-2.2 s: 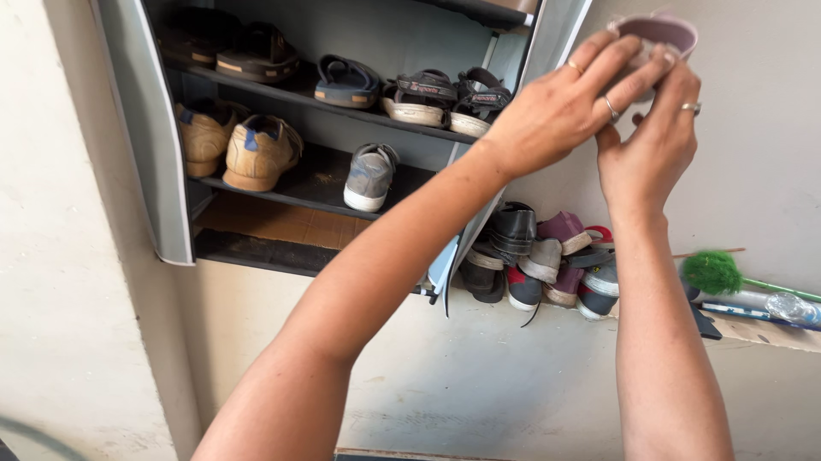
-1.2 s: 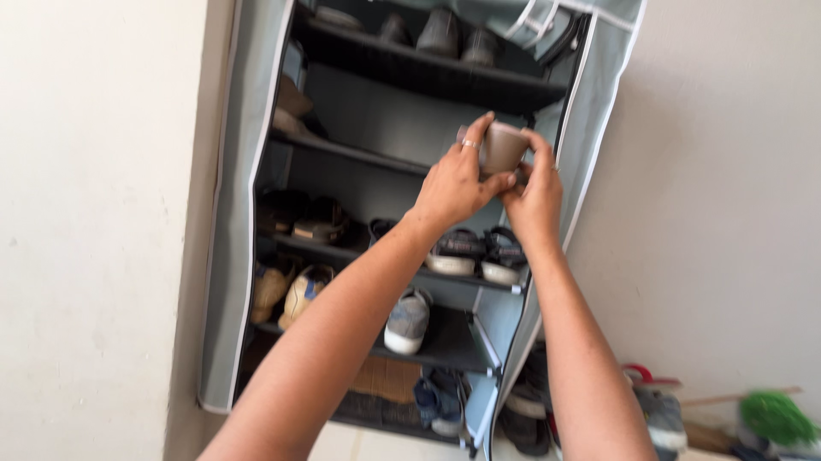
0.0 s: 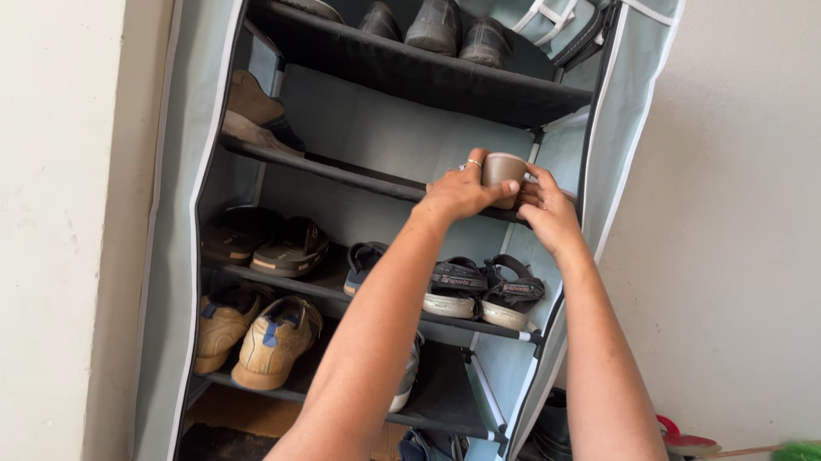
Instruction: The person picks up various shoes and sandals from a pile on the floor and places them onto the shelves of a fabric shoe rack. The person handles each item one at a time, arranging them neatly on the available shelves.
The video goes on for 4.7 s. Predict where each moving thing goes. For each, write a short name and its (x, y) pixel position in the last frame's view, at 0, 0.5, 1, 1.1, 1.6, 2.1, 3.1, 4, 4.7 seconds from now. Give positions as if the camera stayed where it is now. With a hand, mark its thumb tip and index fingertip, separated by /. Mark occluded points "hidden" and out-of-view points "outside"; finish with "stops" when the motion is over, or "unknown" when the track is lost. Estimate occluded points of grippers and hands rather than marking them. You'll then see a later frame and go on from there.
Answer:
left hand: (520, 188)/(482, 149) (521, 198)/(484, 160) (523, 210)/(481, 162) (522, 209)/(484, 164) (508, 205)/(499, 160) (510, 209)/(496, 156) (473, 236)/(500, 194) (505, 342)/(526, 311) (621, 409)/(633, 381)
right hand: (522, 210)/(526, 163) (530, 202)/(533, 170) (534, 203)/(533, 172) (537, 204)/(534, 173) (526, 192)/(535, 165) (519, 199)/(530, 162) (501, 233)/(511, 191) (562, 337)/(558, 299) (752, 424)/(738, 395)

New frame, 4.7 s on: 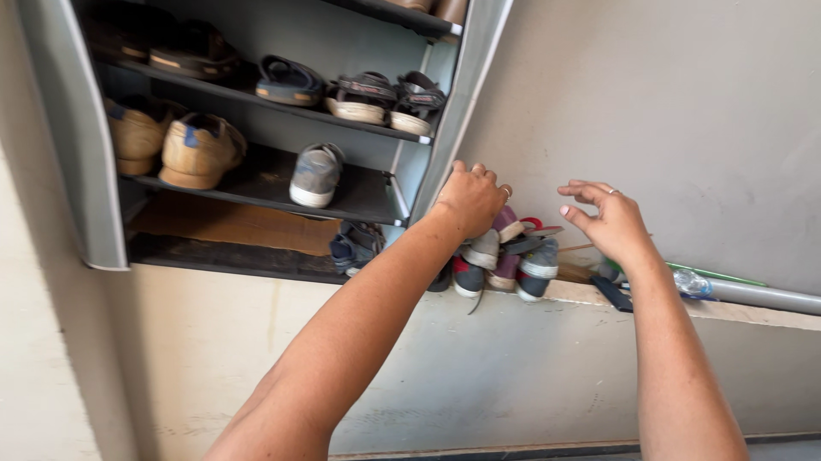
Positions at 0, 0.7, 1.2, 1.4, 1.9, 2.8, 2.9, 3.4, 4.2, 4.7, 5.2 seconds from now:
purple tasseled loafer: (508, 223) (508, 223) (508, 223) (508, 223) (498, 221) (504, 222) (509, 223) (531, 215) (550, 187) (517, 181) (414, 231)
left hand: (486, 210)/(499, 192) (492, 231)/(496, 219) (487, 242)/(485, 219) (485, 237)/(480, 210) (490, 231)/(468, 204) (496, 222)/(482, 209) (502, 223)/(490, 209) (529, 230)/(526, 210) (523, 226)/(531, 202) (488, 243)/(488, 200) (379, 282)/(368, 262)
right hand: (564, 209)/(563, 194) (564, 241)/(561, 228) (522, 247)/(524, 233) (514, 236)/(515, 228) (505, 236)/(499, 233) (514, 235)/(506, 231) (519, 233)/(510, 230) (544, 230)/(523, 232) (547, 228)/(534, 214) (515, 237)/(506, 212) (407, 294)/(408, 262)

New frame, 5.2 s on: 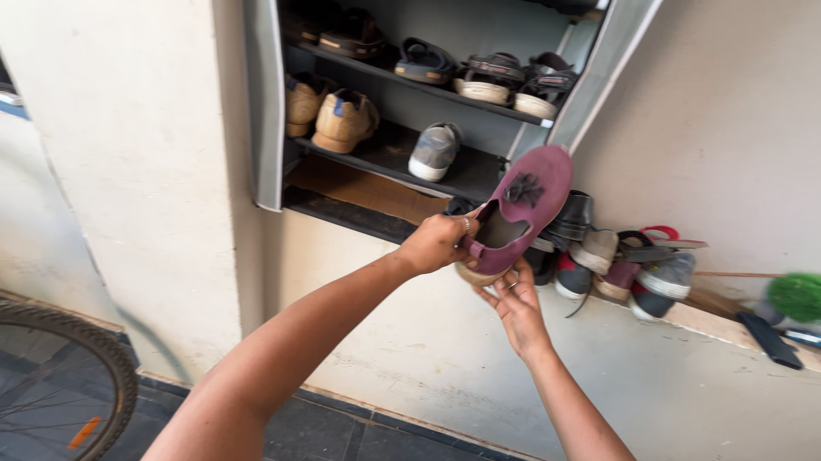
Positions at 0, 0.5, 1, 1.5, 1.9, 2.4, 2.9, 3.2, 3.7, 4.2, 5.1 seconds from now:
purple tasseled loafer: (517, 214) (411, 254) (380, 239) (384, 225) (389, 219) (390, 218) (389, 214) (388, 217) (389, 215) (375, 202) (375, 202)
left hand: (475, 260)/(469, 238) (372, 283)/(376, 262) (369, 264)/(368, 241) (375, 243)/(375, 226) (383, 234)/(370, 205) (383, 242)/(372, 218) (384, 240)/(372, 218) (381, 240)/(369, 216) (383, 240)/(366, 212) (378, 233)/(376, 194) (563, 285)/(581, 273)
right hand: (499, 277)/(507, 248) (409, 294)/(408, 288) (380, 275)/(396, 257) (389, 264)/(402, 233) (389, 250)/(409, 227) (384, 246)/(405, 231) (384, 242)/(404, 229) (387, 243)/(402, 227) (396, 252)/(399, 231) (410, 261)/(408, 249) (562, 307)/(561, 302)

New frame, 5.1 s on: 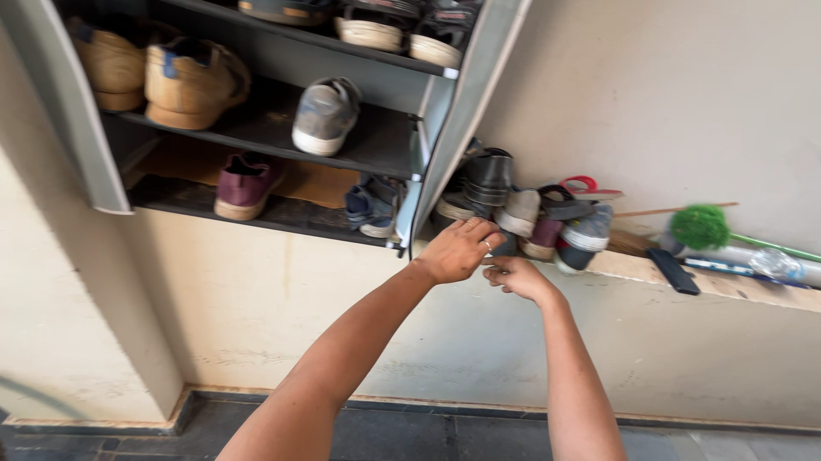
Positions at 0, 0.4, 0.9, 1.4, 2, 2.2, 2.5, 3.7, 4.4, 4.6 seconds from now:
grey Puma sneaker with white sole: (589, 229) (589, 229) (589, 229) (584, 222) (588, 241) (582, 240) (572, 235) (619, 238) (599, 240) (567, 231)
left hand: (482, 257)/(499, 240) (533, 256)/(550, 246) (550, 241)/(562, 219) (551, 236)/(565, 206) (589, 239)/(597, 215) (587, 228)/(592, 204) (575, 237)/(570, 212) (640, 223)/(628, 200) (590, 250)/(620, 210) (536, 250)/(569, 217)
right hand: (484, 274)/(483, 267) (548, 267)/(548, 259) (560, 246)/(566, 235) (563, 238)/(569, 225) (585, 258)/(593, 245) (580, 257)/(590, 252) (573, 258)/(583, 249) (650, 254)/(618, 241) (632, 253)/(610, 239) (597, 247)/(579, 238)

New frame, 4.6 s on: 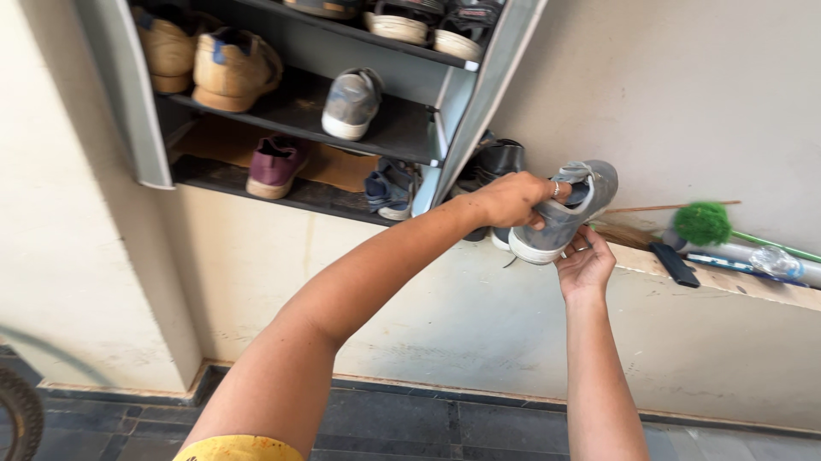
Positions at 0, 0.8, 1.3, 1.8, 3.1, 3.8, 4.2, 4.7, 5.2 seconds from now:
grey Puma sneaker with white sole: (564, 213) (383, 162) (277, 126) (301, 114) (323, 101) (319, 99) (318, 99) (316, 98) (299, 94)
grey Puma sneaker with white sole: (351, 104) (351, 104) (351, 104) (351, 104) (374, 114) (369, 114) (364, 115) (364, 113) (347, 107)
left hand: (536, 228)/(565, 199) (349, 196)/(369, 162) (269, 144)/(280, 104) (295, 121)/(307, 93) (339, 149)/(316, 90) (338, 148)/(317, 88) (338, 149)/(316, 86) (334, 150)/(312, 80) (326, 134)/(298, 73)
right hand: (593, 231)/(578, 223) (417, 187)/(408, 168) (310, 144)/(309, 123) (305, 152)/(324, 116) (361, 130)/(397, 114) (372, 128)/(396, 113) (363, 135)/(391, 109) (359, 140)/(397, 104) (360, 148)/(399, 112)

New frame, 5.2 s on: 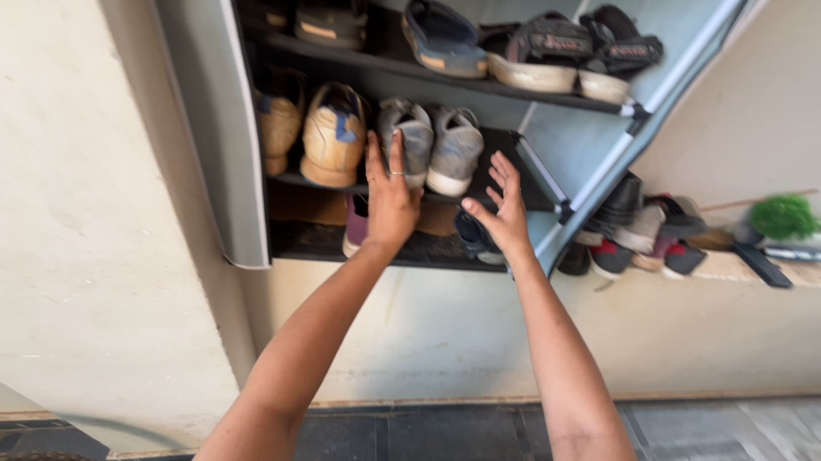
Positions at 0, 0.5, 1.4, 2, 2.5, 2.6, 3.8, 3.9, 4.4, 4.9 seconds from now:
blue-grey shoe with beige heel: (640, 227) (640, 227) (617, 232) (606, 232) (628, 223) (632, 220) (706, 201) (709, 202) (771, 169) outside
left hand: (420, 190)/(396, 129) (572, 249)/(614, 231) (633, 244)/(623, 203) (616, 232)/(609, 210) (647, 227)/(626, 200) (651, 224)/(630, 198) (685, 241)/(715, 207) (681, 238)/(713, 208) (716, 220)/(750, 190) (741, 195)/outside
right hand: (462, 203)/(500, 155) (612, 208)/(592, 216) (652, 246)/(633, 254) (627, 247)/(612, 247) (647, 235)/(625, 235) (653, 232)/(629, 233) (650, 244)/(716, 214) (646, 244)/(720, 214) (652, 222)/(786, 193) (665, 168)/outside

